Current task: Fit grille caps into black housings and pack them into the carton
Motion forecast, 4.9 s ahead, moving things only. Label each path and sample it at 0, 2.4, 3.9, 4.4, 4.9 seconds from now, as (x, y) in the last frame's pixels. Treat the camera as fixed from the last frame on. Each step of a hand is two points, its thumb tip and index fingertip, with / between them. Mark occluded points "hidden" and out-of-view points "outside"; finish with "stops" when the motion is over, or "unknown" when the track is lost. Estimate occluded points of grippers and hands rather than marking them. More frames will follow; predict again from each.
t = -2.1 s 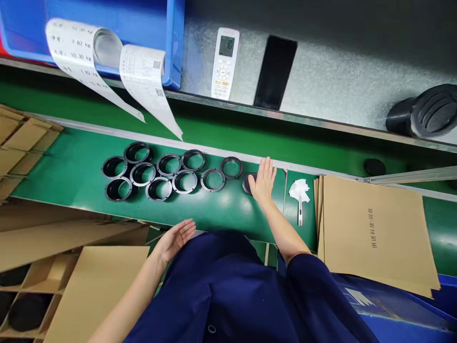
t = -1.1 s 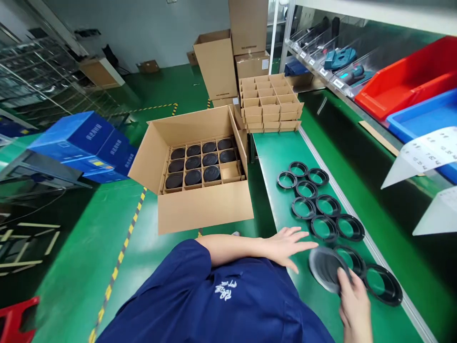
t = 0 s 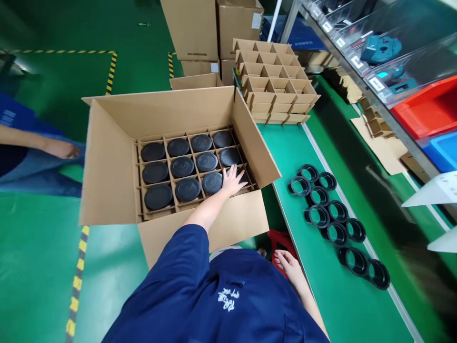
printed flat cardboard sheet: hidden hidden (199, 164) (188, 157) (133, 124)
left hand: (247, 182)/(244, 171) (300, 257)/(301, 255) (117, 255)/(159, 226) (98, 254)/(123, 229) outside

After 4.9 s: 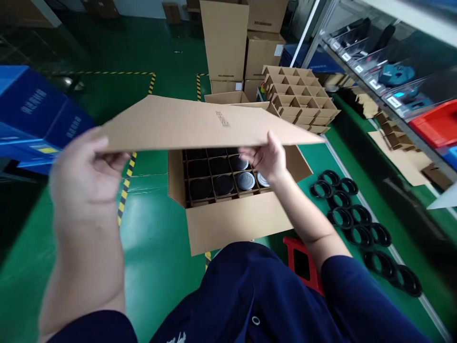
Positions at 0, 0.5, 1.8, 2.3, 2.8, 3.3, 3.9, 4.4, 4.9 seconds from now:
printed flat cardboard sheet: (211, 124) (180, 80) hidden (233, 165) stops
cardboard carton of black housings: (232, 186) (232, 186) (231, 169) (235, 168) (235, 172) (233, 173) (231, 180) (228, 183) (227, 161)
left hand: (116, 140)/(113, 128) (110, 121)/(112, 115) (159, 161)/(166, 157) (210, 171)/(206, 159) (222, 177)/(218, 166) (227, 181)/(223, 172) (217, 187)/(218, 177) (171, 217)/(185, 226) (203, 186)/(208, 178)
right hand: (261, 131)/(251, 135) (286, 132)/(281, 125) unknown

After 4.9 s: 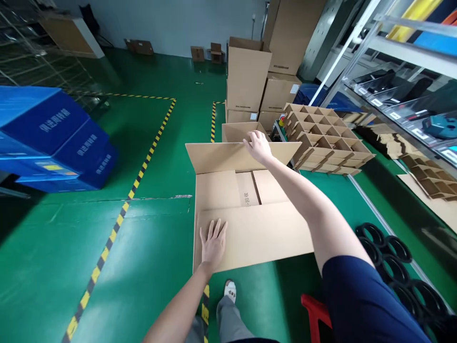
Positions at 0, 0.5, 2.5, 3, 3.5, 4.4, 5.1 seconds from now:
cardboard carton of black housings: (250, 205) (250, 211) hidden (239, 204) (236, 208) (243, 206) (240, 207)
red and blue tape dispenser: (282, 121) (282, 121) hidden hidden (254, 145) (255, 208) (330, 211)
right hand: (243, 141)/(246, 137) (246, 196)/(246, 198) unknown

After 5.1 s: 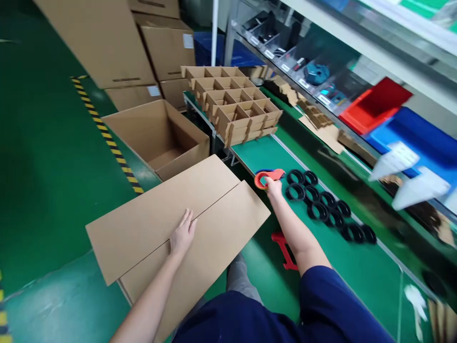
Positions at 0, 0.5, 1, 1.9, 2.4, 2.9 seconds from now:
cardboard carton of black housings: (182, 233) (196, 225) (206, 225) (169, 255) (169, 250) (179, 231)
red and blue tape dispenser: (268, 177) (269, 171) (279, 167) stops
left hand: (196, 221)/(193, 212) (194, 222)/(190, 215) (197, 221)/(194, 213) (136, 291)/(146, 300) (135, 300)/(128, 291) (163, 247)/(150, 245)
right hand: (265, 179)/(267, 178) (270, 165)/(272, 167) (260, 164)/(260, 158) (94, 294)/(121, 272) (112, 284)/(123, 273) (128, 251)/(113, 243)

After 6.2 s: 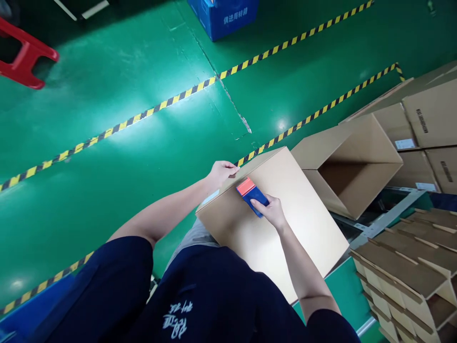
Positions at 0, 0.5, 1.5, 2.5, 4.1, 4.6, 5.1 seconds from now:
red and blue tape dispenser: (253, 196) (259, 189) (266, 196) (351, 297) (345, 319) (353, 342) outside
left hand: (244, 166)/(235, 169) (237, 163)/(232, 165) (249, 170)/(248, 162) (279, 199)/(275, 181) (309, 283)/(309, 272) (298, 276)/(295, 268) (318, 300)/(309, 286)
right hand: (253, 202)/(256, 204) (255, 200)/(258, 204) (257, 202)/(257, 204) (327, 289)/(323, 287) (322, 282)/(320, 278) unknown

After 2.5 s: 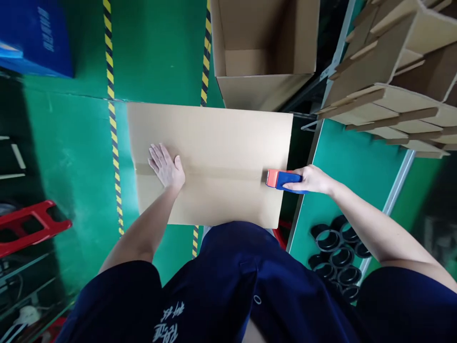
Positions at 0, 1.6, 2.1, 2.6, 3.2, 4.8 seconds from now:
red and blue tape dispenser: (284, 180) (318, 187) (329, 201) (344, 218) (309, 196) (270, 238)
left hand: (178, 157)/(160, 146) (281, 190)/(284, 180) (282, 190)/(278, 185) (314, 193)/(304, 187) (320, 176)/(308, 173) unknown
right hand: (284, 186)/(290, 185) (296, 179)/(297, 175) unknown

